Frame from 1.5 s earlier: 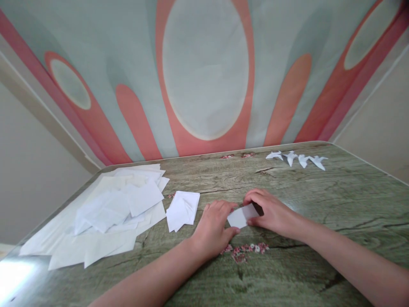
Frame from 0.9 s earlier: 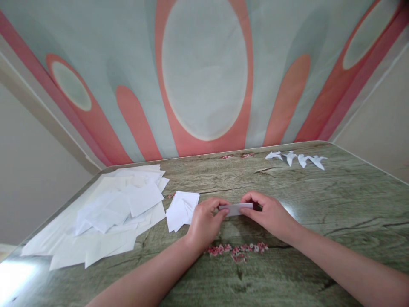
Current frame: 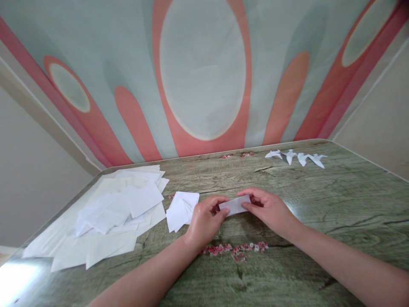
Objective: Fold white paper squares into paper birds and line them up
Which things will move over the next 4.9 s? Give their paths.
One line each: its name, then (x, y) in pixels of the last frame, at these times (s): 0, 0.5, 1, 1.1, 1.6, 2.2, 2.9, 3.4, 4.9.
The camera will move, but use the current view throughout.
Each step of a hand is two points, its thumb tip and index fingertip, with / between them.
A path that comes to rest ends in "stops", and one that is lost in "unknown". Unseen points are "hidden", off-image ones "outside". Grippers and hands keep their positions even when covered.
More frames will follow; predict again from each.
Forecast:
white folded paper: (235, 206) (237, 218) (238, 215) (237, 213) (237, 214) (239, 221) stops
left hand: (227, 210)/(230, 203) (227, 207)/(228, 196) (238, 230)/(240, 222) (235, 225)/(238, 222) (232, 222)/(231, 225) (237, 229)/(230, 232) (237, 228)/(235, 217) (235, 224)/(235, 218) (235, 230)/(239, 233)
right hand: (243, 203)/(238, 198) (247, 210)/(233, 209) (249, 219)/(241, 221) (249, 218)/(243, 221) (243, 218)/(248, 224) (245, 222)/(258, 232) (247, 220)/(256, 228) (247, 218)/(255, 227) (244, 217)/(253, 223)

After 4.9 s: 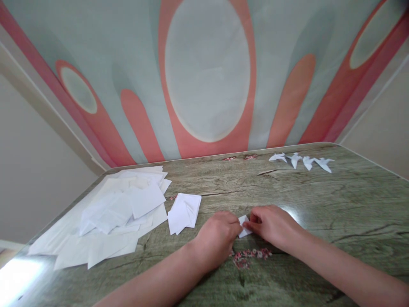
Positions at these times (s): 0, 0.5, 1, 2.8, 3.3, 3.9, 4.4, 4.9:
left hand: (237, 235)/(241, 238) (235, 228)/(242, 231) (233, 227)/(240, 226) unknown
right hand: (247, 221)/(255, 228) (249, 222)/(250, 224) (251, 223)/(248, 221) (245, 234)/(245, 232) (254, 231)/(247, 229) (262, 221)/(250, 220) (249, 228)/(242, 221) (246, 218)/(240, 220)

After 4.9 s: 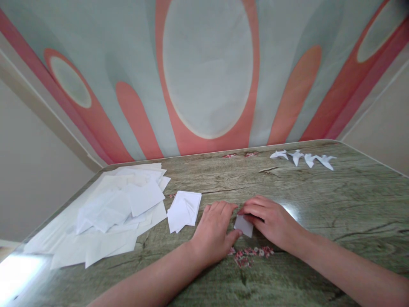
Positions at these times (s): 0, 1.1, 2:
white folded paper: (244, 224) (236, 210) (236, 213)
left hand: (239, 234)/(238, 211) (240, 214)/(240, 215) (240, 212)/(232, 207)
right hand: (247, 216)/(241, 219) (245, 211)/(241, 204) (240, 214)/(237, 212)

